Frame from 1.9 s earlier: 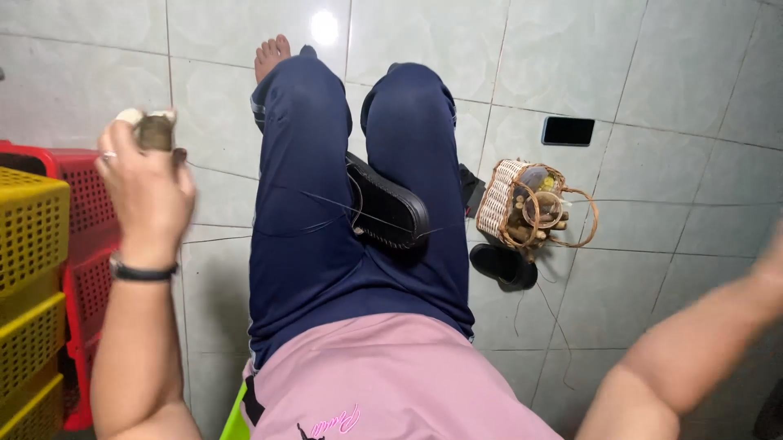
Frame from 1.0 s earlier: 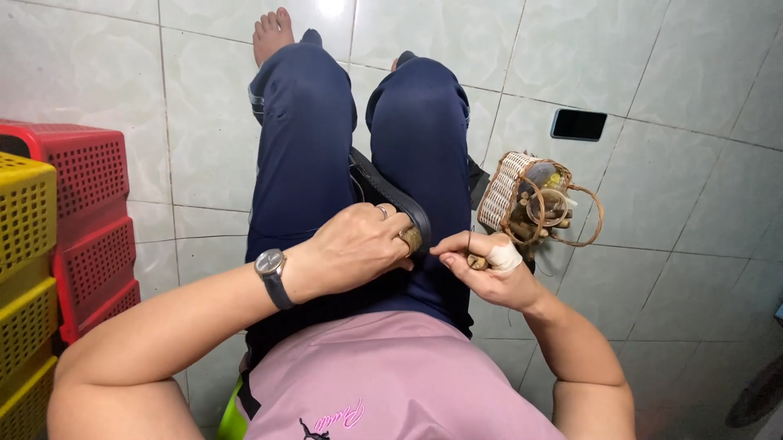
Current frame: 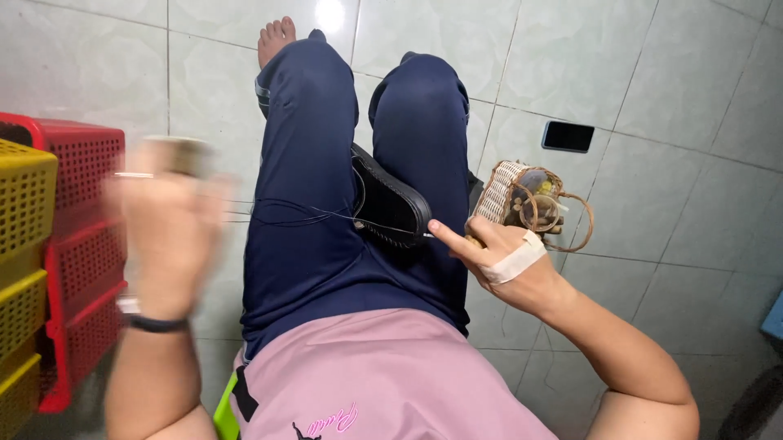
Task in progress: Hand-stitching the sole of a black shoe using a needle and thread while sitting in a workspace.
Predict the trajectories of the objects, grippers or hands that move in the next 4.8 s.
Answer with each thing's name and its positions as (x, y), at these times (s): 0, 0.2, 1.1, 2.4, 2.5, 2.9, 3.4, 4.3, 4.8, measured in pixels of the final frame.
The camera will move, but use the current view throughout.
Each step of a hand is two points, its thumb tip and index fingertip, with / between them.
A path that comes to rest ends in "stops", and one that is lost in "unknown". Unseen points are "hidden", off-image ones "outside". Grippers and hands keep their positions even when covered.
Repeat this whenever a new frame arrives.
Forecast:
wooden-handled stitching awl: (467, 241) (468, 234) (452, 233) (480, 248) (468, 249) (461, 240) (459, 254) hidden hidden
long black thread: (300, 213) (279, 204) (279, 204) (291, 212) (291, 215) (294, 221) (299, 219) (305, 222) (475, 233)
left hand: (230, 181)/(208, 170) (402, 239)/(390, 212) (422, 237)/(409, 206) (399, 247)/(399, 218) (384, 254)/(380, 218) (420, 252)/(414, 225) (427, 254)/(419, 226) (403, 293)/(411, 216) (312, 200)/(295, 209)
right hand: (465, 243)/(436, 226) (462, 241)/(433, 220) (452, 240)/(431, 220) (466, 264)/(453, 233) (437, 258)/(433, 237) (431, 244)/(431, 230) (431, 250)/(428, 249) (415, 255)/(406, 253) (765, 211)/(748, 212)

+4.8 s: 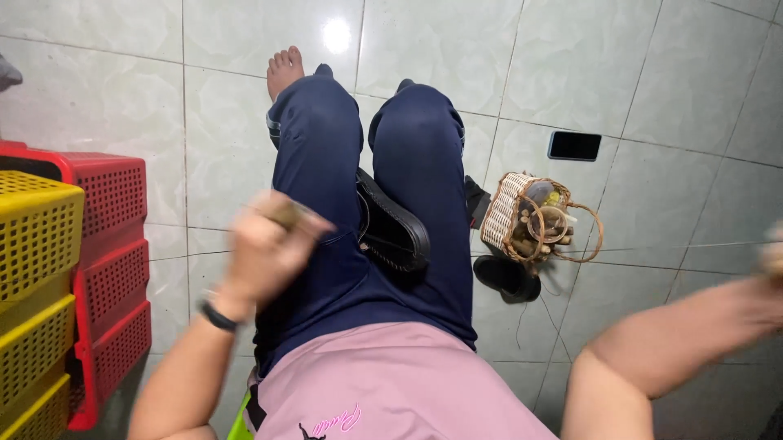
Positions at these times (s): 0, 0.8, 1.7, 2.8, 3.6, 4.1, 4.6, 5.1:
wooden-handled stitching awl: hidden (451, 262) (487, 245) (462, 250) (450, 289) hidden hidden hidden
long black thread: (477, 253) (292, 246) (337, 226) (291, 241) (291, 241) (291, 241) (313, 243) (316, 248)
left hand: (320, 224)/(305, 233) (405, 252)/(400, 252) (310, 198)/(303, 200) (422, 258)/(411, 228) (423, 295)/(416, 259) (420, 289)/(411, 262) (418, 307)/(414, 301) (403, 291)/(404, 269)
right hand: (769, 225)/(752, 226) (445, 249)/(428, 236) (475, 265)/(455, 251) (470, 254)/(437, 241) (446, 298)/(442, 276) (447, 290)/(441, 269) (434, 289)/(430, 272) (434, 296)/(423, 275)

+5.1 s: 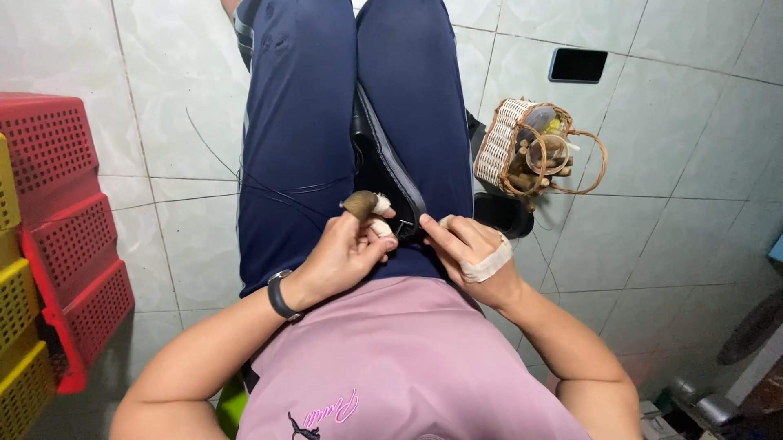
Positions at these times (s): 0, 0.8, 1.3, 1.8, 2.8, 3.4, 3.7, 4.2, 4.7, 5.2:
wooden-handled stitching awl: hidden hidden (713, 267) (446, 252) (468, 227) (464, 223) (464, 224) (455, 229) hidden hidden
long black thread: (294, 196) (301, 196) (336, 216) (304, 200) (307, 202) (302, 203) (302, 203) (302, 203) (297, 207) (296, 207)
left hand: (397, 239)/(397, 214) (404, 274)/(403, 220) (210, 175)/(182, 168) (416, 253)/(420, 263) (174, 183)/(156, 173) (413, 236)/(403, 205) (412, 235)/(403, 205) (414, 235)/(405, 204) (405, 242)/(391, 238) (402, 230)/(402, 209)
right hand: (432, 242)/(419, 220) (414, 259)/(401, 256) (752, 257)/(758, 264) (441, 230)/(422, 210) (459, 237)/(436, 214) (461, 230)/(427, 214) (461, 231)/(426, 213) (461, 233)/(426, 216) (437, 235)/(421, 215) (435, 231)/(416, 215)

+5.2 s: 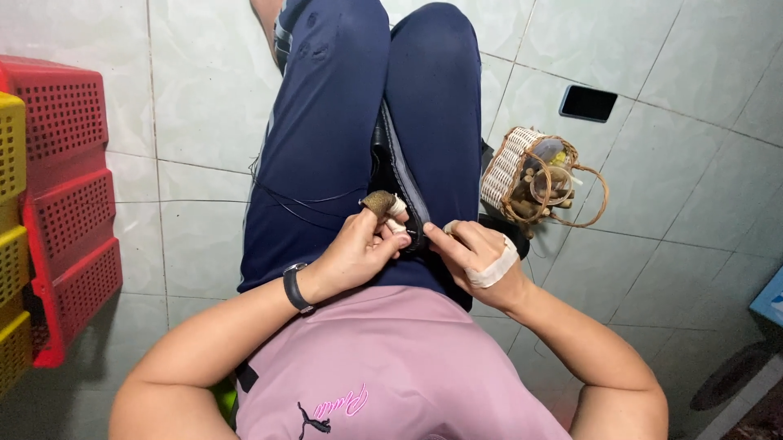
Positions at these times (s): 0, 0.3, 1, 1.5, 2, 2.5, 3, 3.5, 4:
long black thread: (306, 204) (312, 202) (311, 198) (310, 206) (353, 212) (307, 202) (293, 207) (319, 199) (304, 201)
left hand: (407, 239)/(409, 218) (429, 245)/(425, 229) (404, 265)/(408, 238) (397, 249)/(388, 227) (288, 213)/(299, 155) (410, 233)/(410, 241) (413, 255)/(387, 230) (268, 160)/(254, 155) (412, 250)/(404, 215)
right hand: (439, 244)/(423, 226) (485, 270)/(451, 233) (439, 262)/(434, 259) (485, 265)/(493, 266) (657, 203)/(663, 188) (443, 229)/(436, 223) (439, 233)/(427, 234) (456, 250)/(443, 228) (462, 233)/(429, 220)

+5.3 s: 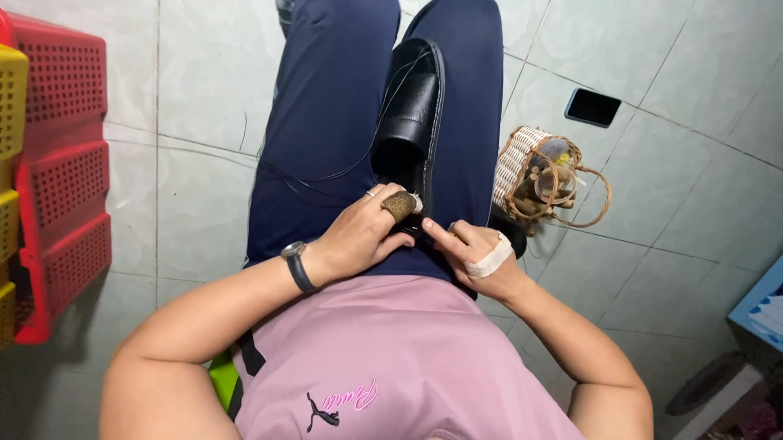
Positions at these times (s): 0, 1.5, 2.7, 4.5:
black slide sandal: (406, 137) (414, 137) (433, 146) (410, 161)
wooden-handled stitching awl: (450, 235) (421, 227) (517, 252) hidden
long black thread: (324, 178) (324, 178) (339, 179) (343, 205)
left hand: (417, 241)/(408, 213) (405, 228)/(407, 211) (468, 229)/(481, 192) (209, 143)/(184, 144)
right hand: (440, 245)/(424, 221) (428, 237)/(422, 222) (548, 215)/(538, 218) (764, 203)/(767, 200)

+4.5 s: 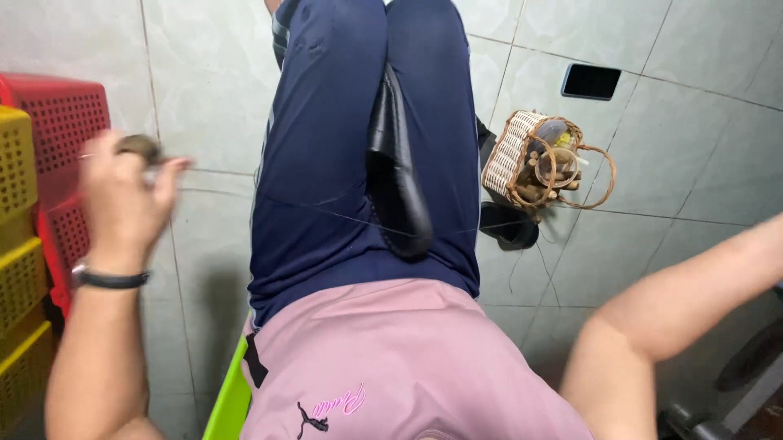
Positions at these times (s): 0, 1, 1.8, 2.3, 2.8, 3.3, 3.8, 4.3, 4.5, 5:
black slide sandal: (394, 161) (386, 152) (391, 155) (391, 155) (391, 152) (388, 146) (390, 141) (401, 149) (395, 148) (394, 147)
wooden-handled stitching awl: hidden (466, 255) (475, 259) (462, 229) (464, 229) (455, 230) hidden hidden hidden hidden
long black thread: (330, 214) (309, 201) (293, 202) (308, 188) (308, 188) (308, 188) (308, 188) (308, 188) (308, 188) (314, 200)
left hand: (195, 170)/(172, 174) (404, 247)/(386, 244) (367, 218)/(367, 215) (375, 235)/(375, 202) (414, 245)/(405, 212) (415, 240)/(405, 209) (398, 245)/(385, 220) (435, 255)/(424, 218) (418, 247)/(404, 222) (400, 254)/(411, 244)
right hand: (777, 160)/(779, 156) (449, 252)/(432, 247) (450, 273)/(437, 257) (452, 238)/(425, 224) (465, 233)/(425, 221) (459, 237)/(426, 221) (423, 243)/(406, 225) (454, 242)/(449, 224) (438, 242)/(430, 225) (429, 241)/(417, 222)

